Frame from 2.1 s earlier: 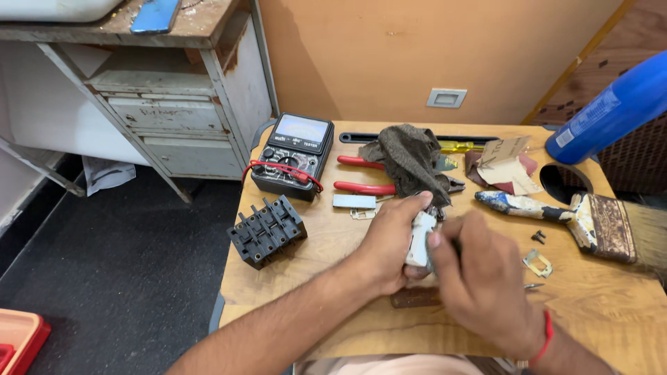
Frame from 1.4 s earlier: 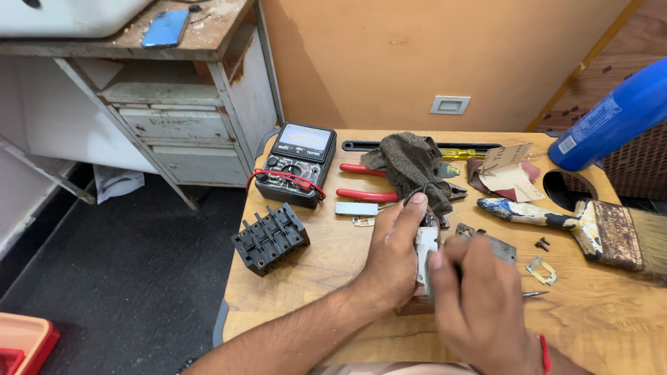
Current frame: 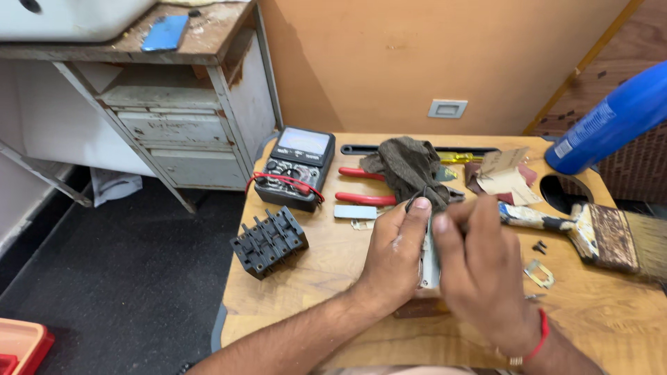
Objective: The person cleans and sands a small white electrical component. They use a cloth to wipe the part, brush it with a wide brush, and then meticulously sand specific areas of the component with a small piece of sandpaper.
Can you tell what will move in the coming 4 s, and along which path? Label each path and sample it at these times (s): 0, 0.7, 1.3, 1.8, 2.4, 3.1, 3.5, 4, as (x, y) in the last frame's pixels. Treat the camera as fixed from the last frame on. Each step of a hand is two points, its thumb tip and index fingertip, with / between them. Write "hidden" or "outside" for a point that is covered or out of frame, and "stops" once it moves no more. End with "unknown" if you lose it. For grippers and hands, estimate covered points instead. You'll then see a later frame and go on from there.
small white electrical component: (429, 262) (419, 248) (418, 247) (422, 251) (422, 253) (402, 227) (397, 220) (400, 218)
green fan-shaped abrasive piece: (435, 237) (433, 248) hidden hidden hidden (448, 266) (451, 280) (451, 280)
wide paint-stained brush: (589, 233) (589, 233) (589, 233) (589, 233) (589, 233) (589, 233) (593, 232) (647, 234)
left hand: (421, 202)/(434, 230) (413, 196)/(430, 213) (419, 194)/(429, 220) (421, 204)/(436, 225) (427, 202)/(439, 224) (405, 177)/(407, 214) (391, 163)/(404, 202) (400, 165)/(405, 204)
right hand: (440, 223)/(450, 227) (436, 220)/(447, 224) (430, 227)/(444, 230) (439, 214)/(453, 220) (437, 219)/(449, 223) (442, 251)/(449, 239) (541, 228)/(532, 190) (578, 238)/(574, 203)

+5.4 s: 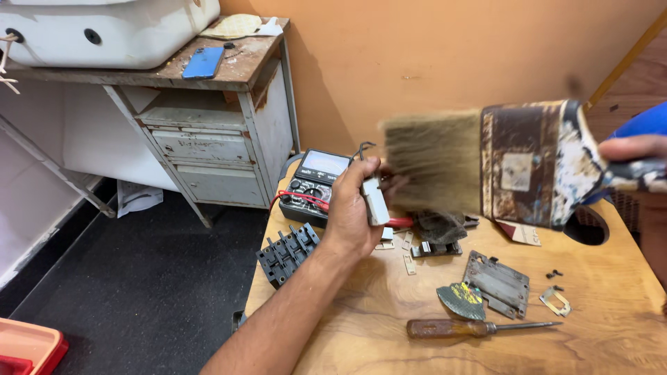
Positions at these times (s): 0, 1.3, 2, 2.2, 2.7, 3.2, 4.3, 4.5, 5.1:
small white electrical component: (375, 202) (386, 212) (393, 217) (399, 214) (398, 221) (396, 227) (427, 223) (464, 212) (456, 231)
green fan-shaped abrasive piece: (462, 300) (462, 300) (462, 300) (462, 300) (462, 300) (462, 300) (442, 242) (470, 231) (480, 231)
wide paint-stained brush: (552, 165) (520, 206) (636, 190) (633, 214) (628, 280) (623, 295) stops
left hand: (371, 158)/(380, 164) (369, 165)/(395, 161) (383, 175)/(410, 171) (386, 171)/(412, 170) (378, 173)/(406, 180) (373, 178)/(404, 187) (379, 199)/(431, 178) (403, 193)/(416, 161) (462, 258)/(458, 208)
right hand: (577, 194)/(599, 170) (586, 192)/(611, 172) (587, 201)/(609, 183) (599, 223)/(619, 205) (549, 281)/(550, 249) (486, 300)/(486, 276) (446, 240)/(439, 228) (481, 229)/(472, 213) (490, 220)/(481, 213)

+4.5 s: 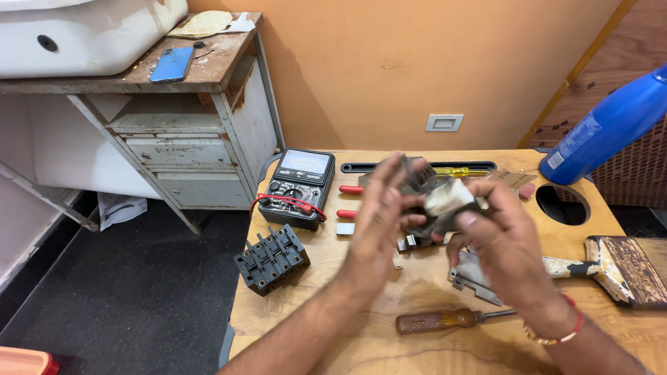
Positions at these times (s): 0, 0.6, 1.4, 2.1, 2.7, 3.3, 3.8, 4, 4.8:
small white electrical component: (446, 200) (439, 220) (448, 237) (437, 230) (441, 234) (444, 234) (445, 238) (458, 241) (463, 229)
green fan-shaped abrasive piece: (452, 220) (463, 219) (469, 211) (456, 233) (460, 233) (463, 230) (465, 232) (479, 213) (504, 229)
left hand: (381, 186)/(395, 150) (448, 247)/(440, 197) (444, 260)/(449, 216) (436, 251)/(440, 209) (439, 255)/(445, 212) (447, 255)/(447, 211) (445, 258)/(449, 215) (439, 264)/(451, 220) (467, 258)/(447, 213)
right hand: (465, 215)/(456, 199) (474, 205)/(464, 199) (484, 194)/(476, 181) (469, 218)/(463, 203) (474, 217)/(467, 205) (478, 214)/(468, 200) (482, 216)/(474, 201) (497, 194)/(484, 183) (511, 205)/(493, 214)

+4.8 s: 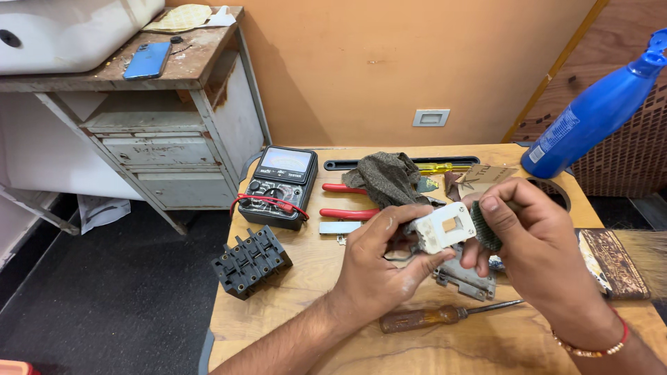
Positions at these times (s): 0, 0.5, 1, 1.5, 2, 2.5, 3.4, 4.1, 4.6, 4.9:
small white electrical component: (443, 227) (441, 257) (436, 260) (441, 271) (431, 267) (424, 265) (429, 273) (423, 280) (425, 271) (421, 274)
green fan-shaped abrasive piece: (484, 226) (474, 237) (457, 245) (464, 253) (446, 261) (441, 269) (445, 263) (436, 278) (442, 264) (436, 275)
left hand: (447, 256)/(427, 212) (450, 283)/(445, 241) (441, 288)/(443, 241) (445, 299)/(454, 253) (438, 291)/(439, 247) (436, 290)/(440, 245) (429, 299)/(432, 262) (429, 305)/(441, 264) (426, 298)/(432, 252) (427, 297)/(433, 259)
right hand: (491, 202)/(474, 211) (480, 199)/(481, 204) (460, 220)/(460, 212) (473, 222)/(468, 217) (454, 231)/(449, 226) (448, 240)/(443, 234) (454, 232)/(449, 228) (442, 251)/(438, 243) (453, 237)/(445, 231) (453, 236)/(449, 229)

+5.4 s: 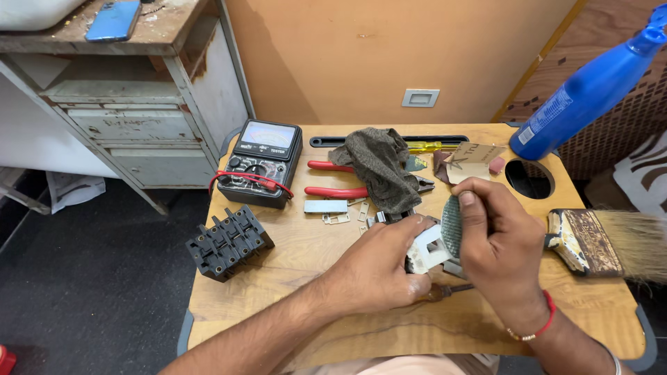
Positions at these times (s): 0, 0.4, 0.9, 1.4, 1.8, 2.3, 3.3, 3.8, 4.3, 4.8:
green fan-shaped abrasive piece: (451, 225) (432, 256) (441, 239) (452, 229) (433, 254) (438, 257) (466, 229) (449, 242) (445, 253) (445, 242)
left hand: (419, 281)/(434, 236) (418, 275)/(425, 235) (420, 277)/(427, 239) (424, 280)/(432, 241) (428, 280)/(432, 242) (419, 278)/(431, 236) (430, 282)/(443, 239) (429, 271)/(436, 225) (435, 276)/(440, 229) (430, 268)/(434, 219)
right hand: (466, 193)/(460, 186) (443, 226)/(441, 219) (455, 207)/(448, 207) (466, 196)/(460, 194) (440, 225)/(438, 216) (451, 224)/(447, 220) (482, 194)/(473, 190) (468, 210)/(461, 204) (464, 218)/(459, 213) (463, 210)/(459, 205)

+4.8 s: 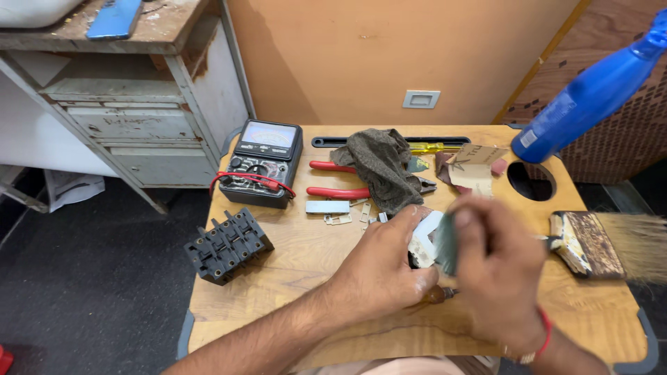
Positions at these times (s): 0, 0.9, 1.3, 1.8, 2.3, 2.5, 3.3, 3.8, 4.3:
green fan-shaped abrasive piece: (446, 243) (448, 237) (445, 237) (447, 226) (446, 228) (440, 236) (444, 240) (454, 224) (447, 240)
right hand: (465, 210)/(460, 206) (470, 203)/(462, 198) (467, 205)/(459, 200) (468, 195)/(462, 191) (465, 193)/(459, 190) (459, 203)/(451, 199) (468, 206)/(460, 201) (476, 189)/(467, 187) (464, 207)/(457, 203)

